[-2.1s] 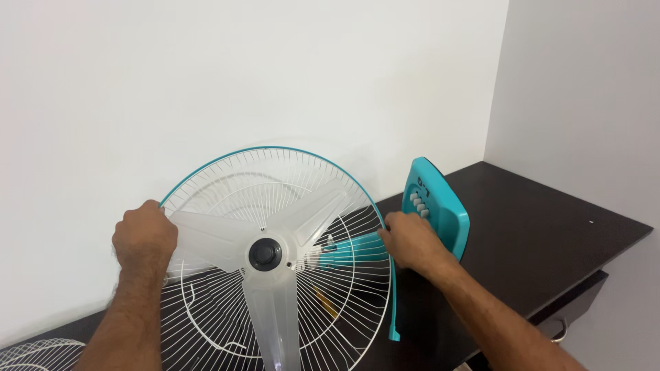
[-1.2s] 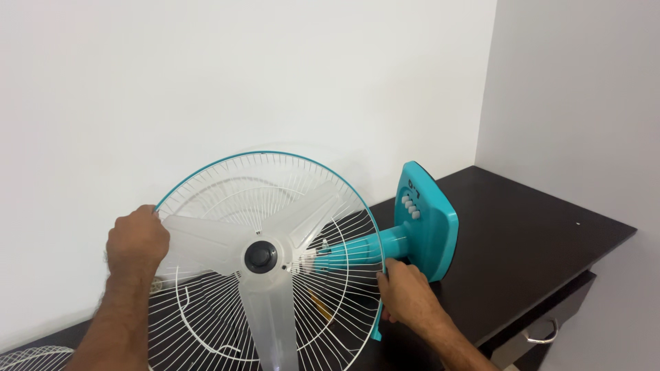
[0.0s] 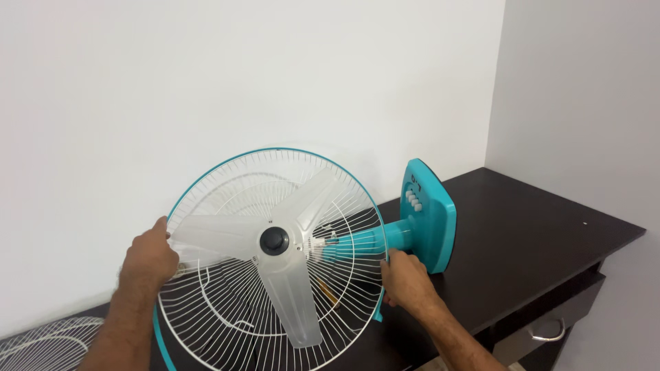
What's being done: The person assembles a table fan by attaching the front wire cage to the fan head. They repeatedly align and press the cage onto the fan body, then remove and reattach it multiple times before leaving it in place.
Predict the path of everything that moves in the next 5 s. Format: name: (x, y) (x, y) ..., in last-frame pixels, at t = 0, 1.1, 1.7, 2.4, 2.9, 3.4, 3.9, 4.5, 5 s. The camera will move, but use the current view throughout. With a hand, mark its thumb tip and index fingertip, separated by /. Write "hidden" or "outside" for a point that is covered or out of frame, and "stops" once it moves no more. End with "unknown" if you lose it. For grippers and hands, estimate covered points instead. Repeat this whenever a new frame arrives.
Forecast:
teal plastic fan guard ring: (274, 148) (270, 150) (270, 150) (264, 152) (262, 155) (266, 150) (265, 139) (269, 149) (271, 154)
left hand: (163, 251)/(163, 218) (163, 303)/(156, 295) (167, 312)/(160, 299) (169, 336)/(139, 310) (207, 369)/(166, 362) (200, 367)/(176, 350) (177, 344)/(166, 320) (177, 344)/(175, 329) (180, 341)/(181, 348)

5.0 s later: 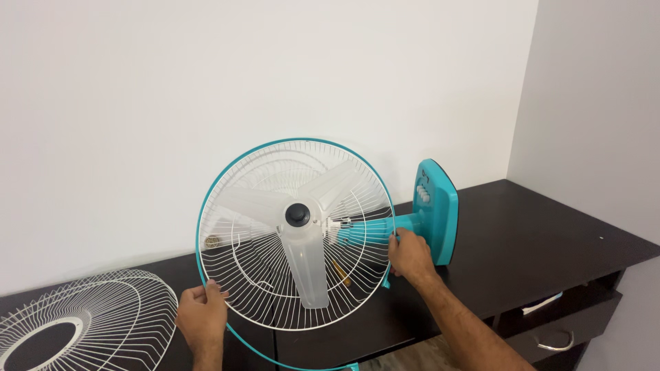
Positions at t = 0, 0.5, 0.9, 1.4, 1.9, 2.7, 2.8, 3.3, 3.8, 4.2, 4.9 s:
left hand: (211, 285)/(210, 293) (204, 287)/(194, 278) (201, 292)/(193, 282) (202, 294)/(194, 284) (203, 293)/(198, 287) (203, 293)/(198, 290) (203, 291)/(197, 289) (209, 283)/(202, 275) (207, 278)/(205, 274) (212, 283)/(211, 279) (206, 288)/(207, 286)

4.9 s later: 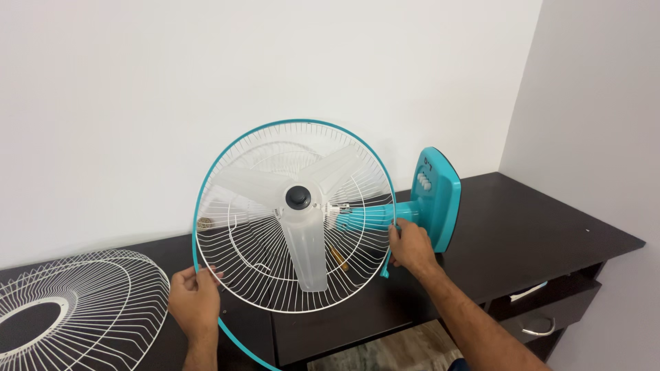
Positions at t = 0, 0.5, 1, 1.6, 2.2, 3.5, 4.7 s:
left hand: (201, 271)/(202, 269) (200, 268)/(201, 265) (209, 276)/(209, 273) (208, 274)/(208, 270) (207, 270)/(205, 266) (215, 270)/(206, 270) (217, 273)/(212, 269)

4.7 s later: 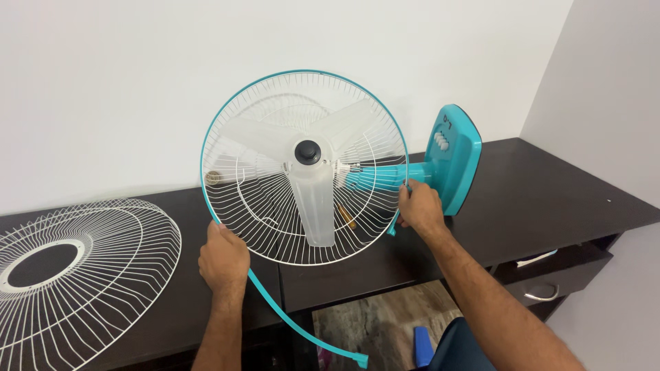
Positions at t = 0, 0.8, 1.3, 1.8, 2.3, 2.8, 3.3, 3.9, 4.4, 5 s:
left hand: (225, 227)/(220, 223) (231, 225)/(229, 227) (246, 235)/(239, 239) (271, 250)/(264, 256) (279, 256)/(263, 253) (284, 260)/(263, 260) (284, 261)/(270, 262) (285, 260)/(268, 259) (286, 258)/(268, 254) (289, 259)/(288, 272)
right hand: (402, 187)/(402, 190) (402, 186)/(402, 191) (402, 188)/(402, 192) (402, 190)/(403, 200) (399, 197)/(399, 218) (392, 208)/(394, 235) (392, 216)/(388, 242) (391, 214)/(388, 235) stops

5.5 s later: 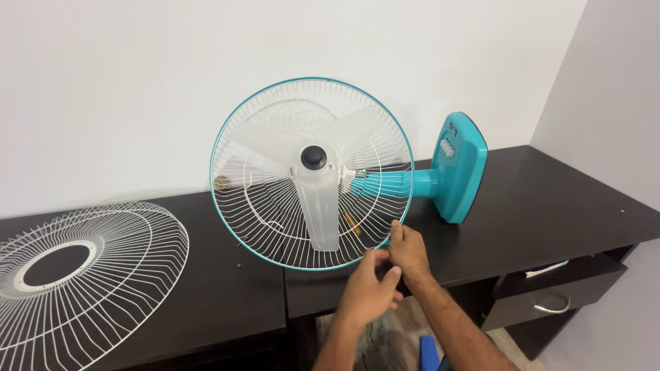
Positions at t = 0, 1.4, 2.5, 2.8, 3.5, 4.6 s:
left hand: (397, 269)/(387, 256) (384, 243)/(387, 240) (383, 241)/(383, 239) (384, 242)/(384, 241) (381, 242)/(380, 237) (243, 229)/(233, 230)
right hand: (394, 220)/(389, 242) (395, 222)/(387, 242) (392, 227)/(387, 238) (390, 228)/(392, 237) (386, 249)/(396, 238) (383, 250)/(396, 240)

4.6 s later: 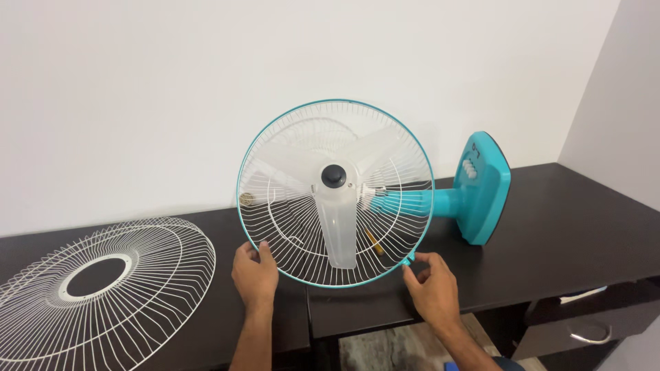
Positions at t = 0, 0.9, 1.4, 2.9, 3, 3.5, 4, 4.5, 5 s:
left hand: (263, 243)/(254, 244) (249, 241)/(256, 251) (258, 247)/(260, 258) stops
right hand: (404, 269)/(417, 259) (409, 267)/(419, 257) (411, 262)/(418, 256) (419, 278)/(417, 252) (421, 284)/(417, 252) (422, 290)/(417, 251) (415, 285)/(419, 249) (409, 267)/(415, 245) (410, 261)/(415, 249)

